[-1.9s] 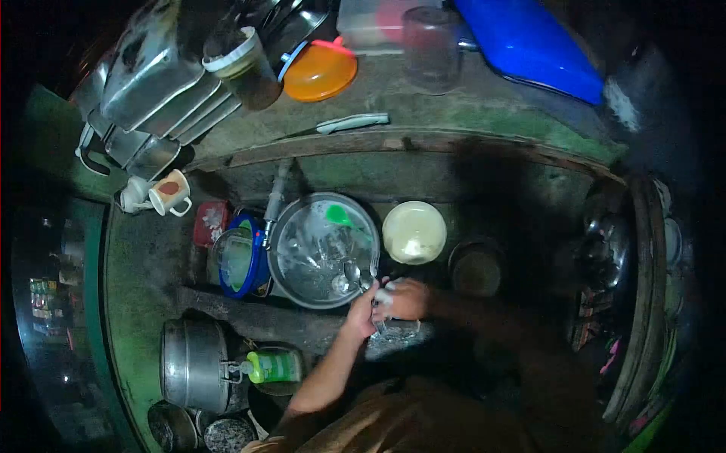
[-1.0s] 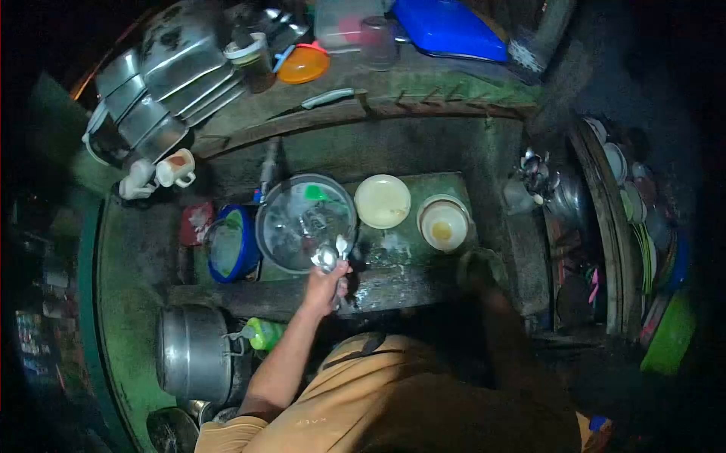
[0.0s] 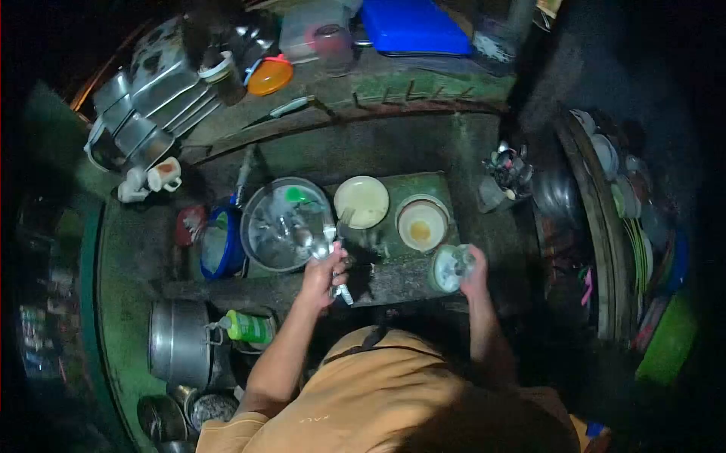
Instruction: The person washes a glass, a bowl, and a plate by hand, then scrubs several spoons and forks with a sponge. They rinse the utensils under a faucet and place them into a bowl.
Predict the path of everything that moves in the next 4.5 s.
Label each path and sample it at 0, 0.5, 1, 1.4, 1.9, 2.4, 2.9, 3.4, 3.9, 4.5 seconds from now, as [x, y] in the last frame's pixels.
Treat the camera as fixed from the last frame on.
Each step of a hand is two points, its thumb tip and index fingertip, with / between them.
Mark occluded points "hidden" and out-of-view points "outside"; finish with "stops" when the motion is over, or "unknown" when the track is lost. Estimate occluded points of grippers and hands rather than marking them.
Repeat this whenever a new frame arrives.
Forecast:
bunch of metal spoons and forks: [326, 249] [356, 243] [313, 249] [296, 245] [283, 251] [268, 261] [264, 250] [246, 247] [278, 249] [286, 243]
soapy grey-green sponge: [458, 265] [403, 231] [367, 182] [318, 204] [318, 231] [323, 215] [297, 239] [299, 237] [294, 211] [318, 228]
left hand: [339, 252]/[337, 249] [367, 243]/[368, 257] [323, 250]/[325, 260] [315, 243]/[314, 255] [299, 254]/[299, 261] [286, 270]/[285, 279] [273, 246]/[283, 251] [253, 242]/[259, 246] [289, 256]/[291, 257] [300, 243]/[305, 249]
right hand: [472, 248]/[464, 248] [403, 226]/[406, 215] [352, 183]/[357, 170] [312, 205]/[317, 178] [323, 210]/[306, 211] [316, 201]/[313, 197] [286, 234]/[287, 233] [291, 239]/[294, 235] [285, 212]/[289, 194] [319, 205]/[304, 205]

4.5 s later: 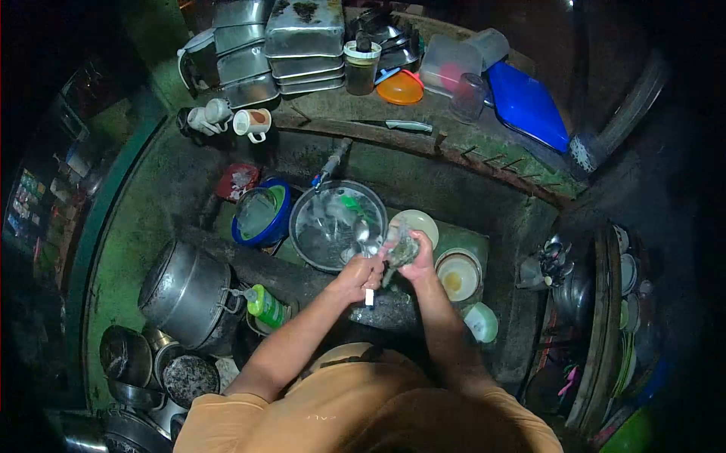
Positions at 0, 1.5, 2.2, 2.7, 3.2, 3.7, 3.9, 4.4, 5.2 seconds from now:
bunch of metal spoons and forks: [368, 249] [327, 225] [358, 248] [378, 233] [372, 238] [377, 251] [375, 248] [371, 244] [368, 254]
soapy grey-green sponge: [403, 248] [364, 256] [381, 239] [399, 227] [405, 229] [411, 247] [411, 236] [386, 230] [377, 240]
left hand: [382, 255]/[383, 261] [335, 227]/[341, 233] [367, 246]/[367, 253] [387, 240]/[386, 249] [385, 244]/[384, 254] [394, 258]/[388, 262] [391, 257]/[389, 256] [379, 251]/[382, 254] [374, 261]/[381, 256]
right hand: [414, 229]/[398, 222] [354, 260]/[356, 260] [384, 224]/[378, 221] [398, 213]/[401, 215] [408, 212]/[412, 211] [420, 222]/[408, 225] [422, 218]/[411, 221] [388, 225]/[390, 219] [379, 226]/[382, 226]

